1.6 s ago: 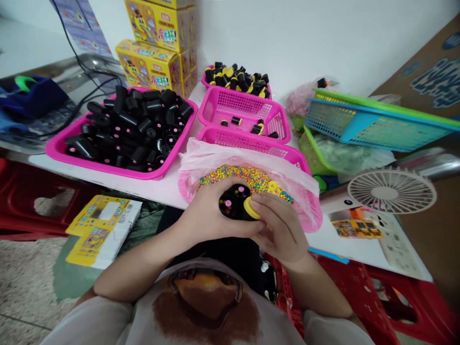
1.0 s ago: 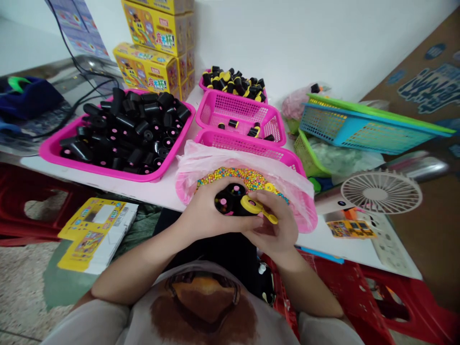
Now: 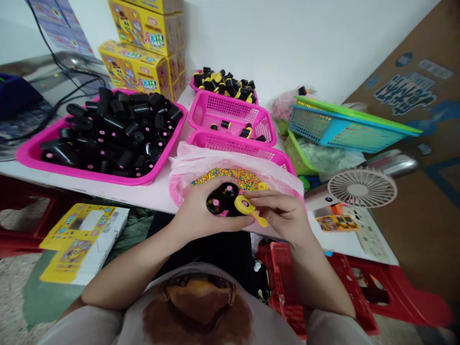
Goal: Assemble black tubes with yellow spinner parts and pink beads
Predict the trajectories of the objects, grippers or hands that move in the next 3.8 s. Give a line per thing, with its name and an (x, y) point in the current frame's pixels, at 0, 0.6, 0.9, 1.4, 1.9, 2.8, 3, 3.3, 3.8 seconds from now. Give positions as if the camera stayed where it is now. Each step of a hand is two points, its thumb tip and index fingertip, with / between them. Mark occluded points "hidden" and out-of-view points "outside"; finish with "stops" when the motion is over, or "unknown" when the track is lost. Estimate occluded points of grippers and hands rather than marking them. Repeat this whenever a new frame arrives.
black tube with pink center: (241, 208) (237, 200) (258, 133) hidden hidden hidden hidden hidden hidden
black tube with pink center: (229, 191) (226, 186) (225, 181) (227, 187) (230, 190) (239, 204) (240, 204) (247, 210) (245, 222)
black tube with pink center: (216, 203) (213, 200) (212, 191) (215, 194) (216, 193) (227, 207) (223, 206) (226, 211) (224, 223)
yellow spinner lid: (245, 204) (237, 199) (260, 127) hidden hidden hidden hidden hidden hidden
yellow spinner lid: hidden hidden hidden hidden (268, 184) (244, 198) (244, 197) (249, 201) (249, 216)
left hand: (252, 219)/(241, 193) (238, 209)/(233, 180) (231, 190)/(231, 180) (234, 194)/(235, 183) (236, 201)/(232, 174) (251, 213)/(235, 172) (252, 216)/(233, 170) (266, 220)/(237, 176) (259, 232)/(243, 184)
right hand: (251, 214)/(246, 203) (234, 202)/(229, 197) (259, 130)/(256, 129) (259, 189)/(256, 190) (265, 183)/(259, 186) (239, 218)/(244, 188) (237, 217)/(246, 188) (241, 227)/(251, 196) (254, 228)/(244, 210)

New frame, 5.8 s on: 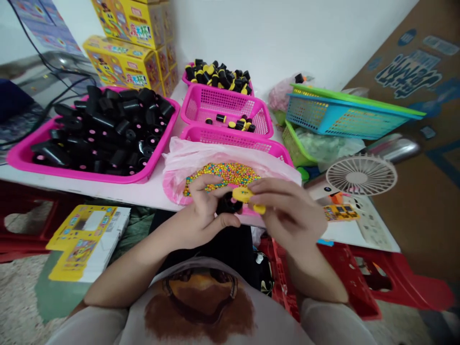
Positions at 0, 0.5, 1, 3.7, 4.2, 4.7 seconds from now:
black tube with pink center: (230, 203) (230, 209) (235, 212) hidden hidden hidden
yellow spinner lid: (243, 195) (235, 206) (238, 209) hidden hidden hidden
left hand: (239, 213)/(228, 192) (238, 220)/(235, 205) (233, 213)/(235, 200) (90, 158)/(45, 109) (73, 163)/(57, 152) (49, 160)/(67, 144)
right hand: (261, 201)/(245, 203) (242, 219)/(239, 222) (245, 228)/(238, 222) (277, 193)/(273, 189) (258, 214)/(252, 204) (253, 226)/(245, 229)

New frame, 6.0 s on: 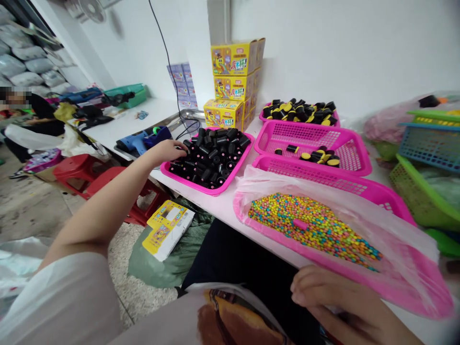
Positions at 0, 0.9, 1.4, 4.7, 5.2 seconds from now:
bunch of three black tubes: hidden (288, 239) (292, 269) (280, 215) (281, 212)
left hand: (185, 155)/(187, 152) (290, 251)/(323, 222) (291, 272)/(323, 245) (288, 216)/(290, 205) (289, 219)/(281, 188)
right hand: (309, 304)/(294, 305) (311, 227)/(280, 207) (286, 259)/(281, 243) outside outside

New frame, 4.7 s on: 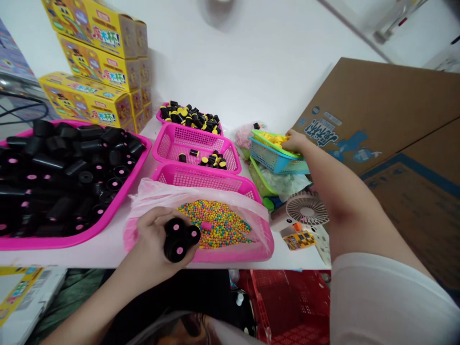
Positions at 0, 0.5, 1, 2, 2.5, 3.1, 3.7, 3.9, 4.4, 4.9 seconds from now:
bunch of three black tubes: (180, 239) (181, 235) (176, 234) (178, 234) (177, 235) (168, 228) (168, 229) (171, 225) stops
handful of yellow spinner lids: (283, 141) (300, 113) (231, 222) (240, 226) stops
small pink scoop: (206, 226) (206, 226) (206, 226) (207, 228) (209, 225) (206, 222) (203, 219) (201, 218) (185, 212) hidden
left hand: (189, 234)/(187, 226) (191, 237)/(177, 210) (190, 240)/(175, 212) (191, 244)/(176, 215) (192, 244)/(170, 210) (191, 232)/(156, 207) (195, 235)/(157, 206) (190, 234)/(160, 202) stops
right hand: (278, 146)/(283, 138) (291, 119)/(300, 105) (233, 229)/(229, 212) (208, 230)/(208, 228) (208, 230)/(206, 230) (196, 226)/(189, 231) (196, 236)/(186, 233) (204, 219)/(188, 215) (204, 209)/(171, 213) unknown

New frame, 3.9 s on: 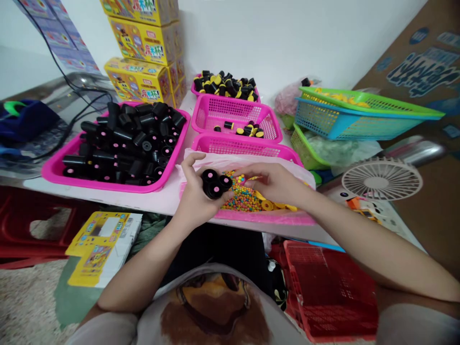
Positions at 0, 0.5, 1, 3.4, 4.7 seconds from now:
small pink scoop: (242, 179) (228, 172) hidden hidden (222, 177)
left hand: (232, 193)/(205, 161) (233, 191)/(205, 159) (232, 190)/(205, 160) (236, 201)/(217, 165) (236, 195)/(213, 162)
right hand: (244, 183)/(229, 178) (245, 171)/(214, 173) unknown

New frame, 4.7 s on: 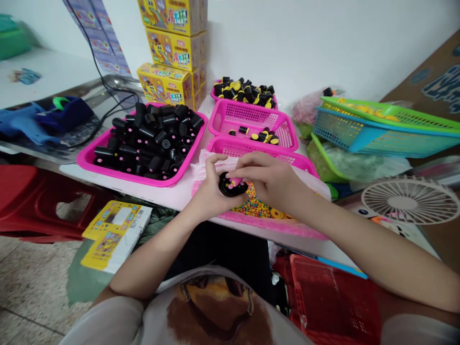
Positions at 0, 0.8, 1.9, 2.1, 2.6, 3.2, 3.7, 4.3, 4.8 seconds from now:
bunch of three black tubes: (232, 184) (230, 186) (246, 228) (249, 228) (250, 231) (260, 234) (256, 226) (254, 233) (242, 221)
small pink scoop: (236, 179) (261, 203) stops
yellow spinner lid: hidden hidden (264, 227) (265, 232) (264, 236) (285, 236) (282, 225) (279, 235) (269, 221)
left hand: (247, 198)/(228, 163) (246, 198)/(231, 167) (264, 244)/(253, 198) (268, 245)/(252, 197) (278, 260)/(255, 197) (287, 257)/(258, 205) (289, 249)/(264, 195) (281, 255)/(263, 199) (266, 240)/(248, 194)
right hand: (250, 175)/(227, 182) (271, 201)/(273, 205) (269, 213)/(266, 215) (275, 234)/(258, 231) (260, 249)/(254, 230) (276, 248)/(274, 228) (264, 235)/(287, 208) (270, 244)/(277, 230) (264, 236)/(277, 223)

